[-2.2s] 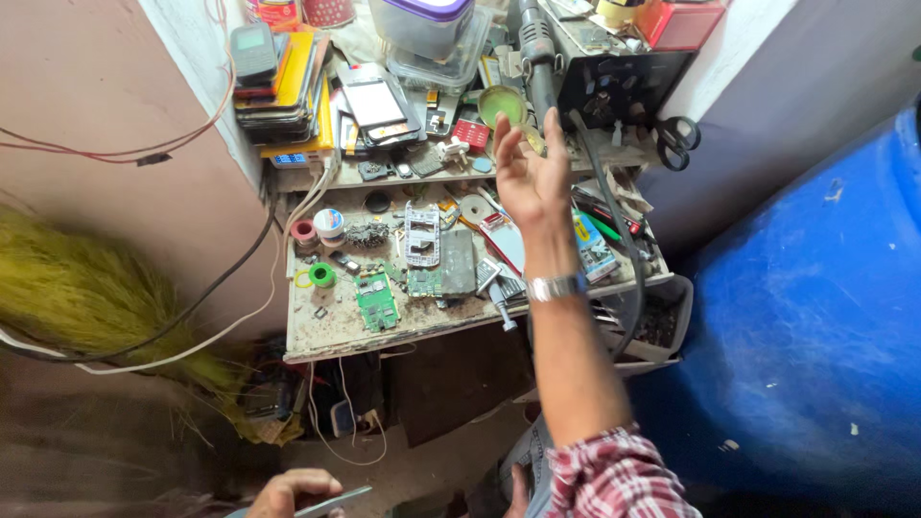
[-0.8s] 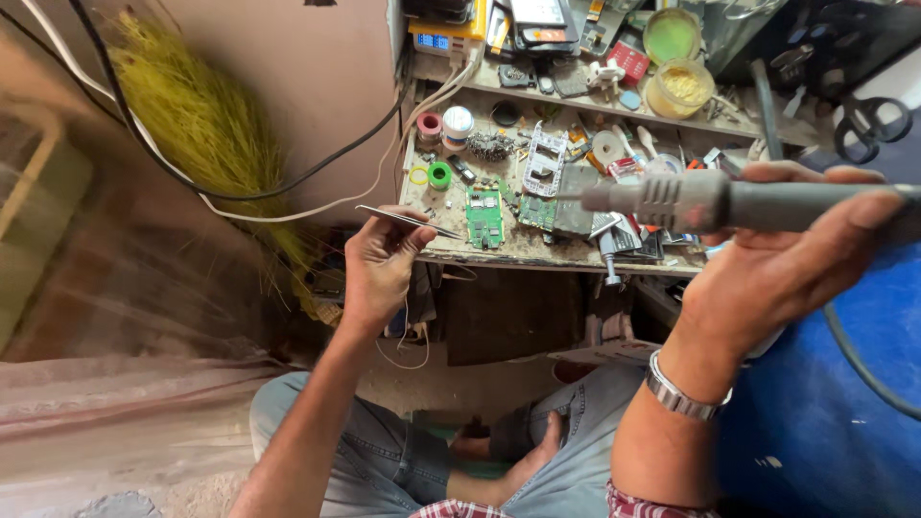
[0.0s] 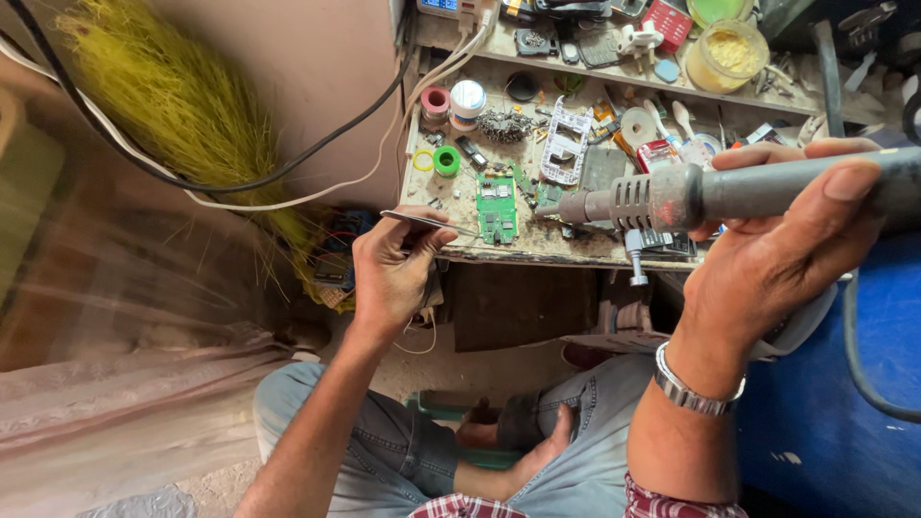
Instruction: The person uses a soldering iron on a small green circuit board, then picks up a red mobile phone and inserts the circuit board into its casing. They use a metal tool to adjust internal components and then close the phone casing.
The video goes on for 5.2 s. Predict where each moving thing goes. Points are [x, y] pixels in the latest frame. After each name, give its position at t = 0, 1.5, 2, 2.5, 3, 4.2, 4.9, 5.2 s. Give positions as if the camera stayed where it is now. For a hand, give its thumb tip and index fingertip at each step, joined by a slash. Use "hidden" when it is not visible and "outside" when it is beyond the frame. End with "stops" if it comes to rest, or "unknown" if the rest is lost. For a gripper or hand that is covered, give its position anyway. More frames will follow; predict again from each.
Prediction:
grey hot-air soldering gun: [727, 194] [585, 162] [570, 157] [570, 151] [562, 148] [559, 147] stops
metal tweezers: [427, 222] [430, 203] stops
left hand: [452, 230]/[441, 217] [455, 215]/[445, 204] stops
right hand: [852, 196]/[808, 165] [619, 118]/[616, 128] [589, 117]/[594, 120] [579, 114]/[588, 119] [565, 113]/[578, 119] [562, 107]/[573, 113] stops

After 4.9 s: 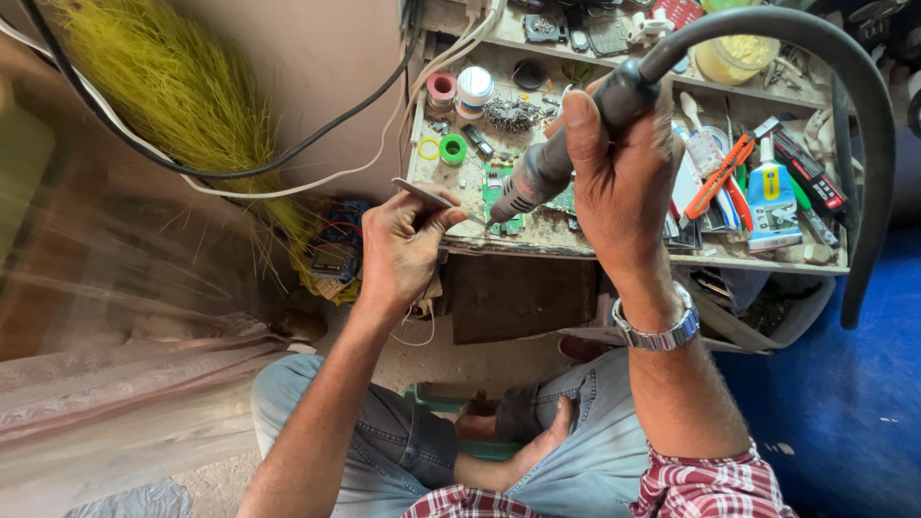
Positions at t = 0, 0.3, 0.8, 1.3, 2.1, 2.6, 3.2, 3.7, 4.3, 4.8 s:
grey hot-air soldering gun: [573, 142] [571, 143] [572, 146] [584, 149] outside [920, 28] [913, 4] outside outside [820, 6]
right hand: [574, 105]/[587, 108] [572, 106]/[586, 107] [572, 108]/[587, 112] [584, 101]/[597, 110] outside unknown

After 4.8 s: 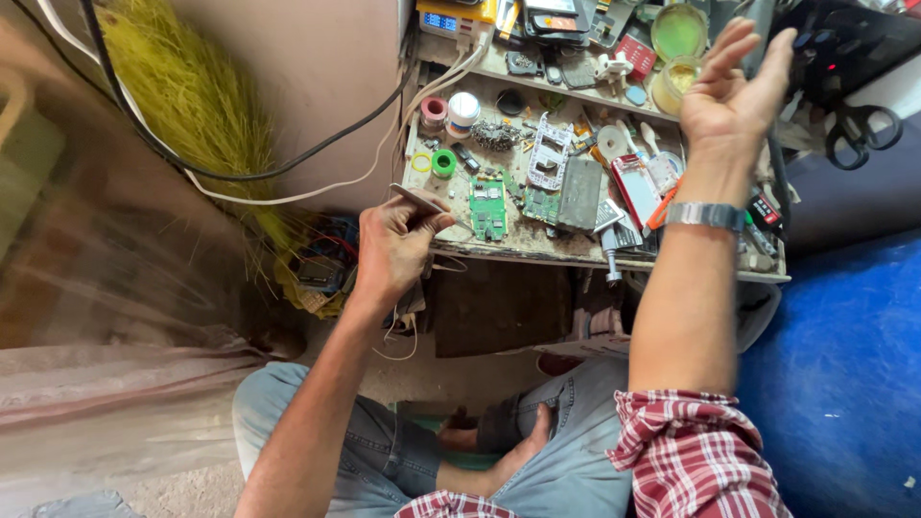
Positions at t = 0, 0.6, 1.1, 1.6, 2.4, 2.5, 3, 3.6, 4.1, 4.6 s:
metal tweezers: [426, 204] [417, 201] [416, 203] [425, 197] [385, 193] [348, 228] [276, 416] [264, 412] stops
left hand: [446, 217]/[442, 212] [439, 216]/[434, 211] [440, 215]/[433, 210] [445, 213]/[440, 206] [413, 206]/[408, 197] [371, 239]/[364, 227] [285, 421]/[284, 414] [280, 412]/[280, 407] stops
right hand: [800, 26]/[744, 20] [858, 130]/[878, 125] [829, 108]/[841, 86] [830, 100]/[863, 66] [829, 149]/[860, 120] [750, 244]/[768, 217] [576, 415]/[580, 404] [580, 405]/[585, 401] stops

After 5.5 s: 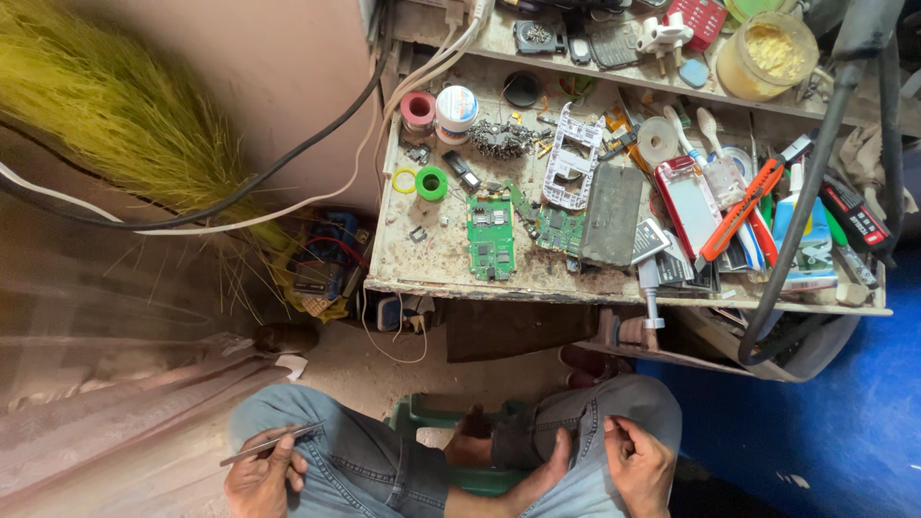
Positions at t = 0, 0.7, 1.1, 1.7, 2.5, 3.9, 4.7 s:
small green circuit board: [491, 237] [491, 237] [491, 228] [497, 244] [557, 334] [512, 427] [512, 436]
left hand: [289, 437]/[289, 431] [300, 431]/[301, 420] [302, 432]/[304, 421] [299, 432]/[302, 420] [298, 432]/[300, 422] [299, 429]/[297, 416] [300, 426]/[297, 415]
right hand: [607, 422]/[614, 418] [521, 258]/[538, 253] [482, 225]/[536, 234] [502, 211]/[518, 225] [589, 298]/[574, 306] [515, 390]/[516, 390] [511, 395]/[513, 397]

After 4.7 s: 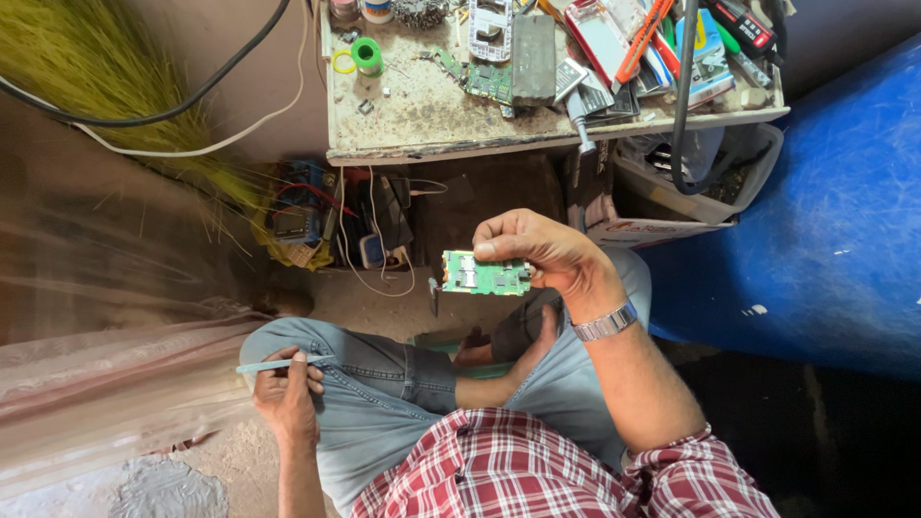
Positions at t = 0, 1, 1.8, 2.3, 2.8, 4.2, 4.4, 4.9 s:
metal tweezers: [285, 364] [283, 364] [281, 365] [328, 281] [413, 113] [424, 116] stops
small green circuit board: [485, 273] [494, 274] [511, 286] [570, 267] [640, 273] [677, 262] [677, 265] [600, 311]
red phone casing: [597, 40] [597, 40] [597, 40] [597, 40] [597, 40] [622, 21] outside [532, 254]
left hand: [300, 355]/[296, 348] [301, 355]/[296, 348] [299, 356]/[295, 350] [347, 294]/[338, 268] [429, 129]/[403, 95] outside/[553, 17] outside [496, 226]/[510, 218]
right hand: [481, 251]/[486, 258] [493, 251]/[499, 255] [512, 262]/[513, 263] [578, 243]/[577, 252] [658, 251]/[646, 259] [700, 251]/[688, 257] [699, 255]/[686, 261] [626, 291]/[617, 292]

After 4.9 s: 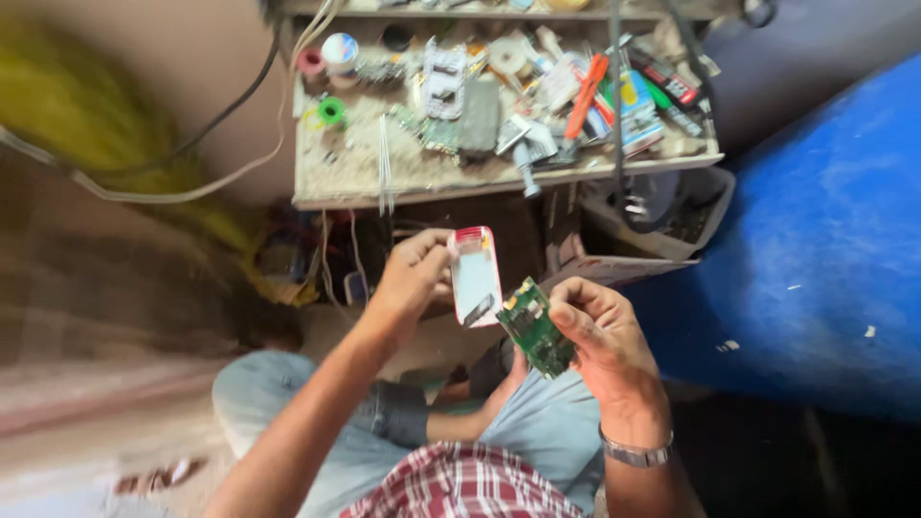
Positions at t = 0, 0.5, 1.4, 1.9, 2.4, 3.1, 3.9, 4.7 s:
small green circuit board: [537, 329] [463, 351] [457, 352] [456, 344] [458, 342] [452, 345] [438, 343] [423, 346]
red phone casing: [475, 276] [430, 331] [400, 332] [403, 328] [404, 331] [406, 328] [404, 330] [386, 339]
left hand: [450, 251]/[465, 243] [411, 317]/[447, 303] [426, 354]/[413, 299] [431, 359]/[411, 295] [426, 350]/[415, 303] [402, 333]/[422, 309] [421, 348]/[425, 322] [405, 348]/[387, 299]
right hand: [562, 309]/[558, 311] [483, 340]/[483, 345] [472, 340]/[472, 340] [472, 334]/[474, 332] [474, 334]/[476, 328] [469, 339]/[470, 333] [451, 339]/[461, 335] [449, 384]/[437, 353]

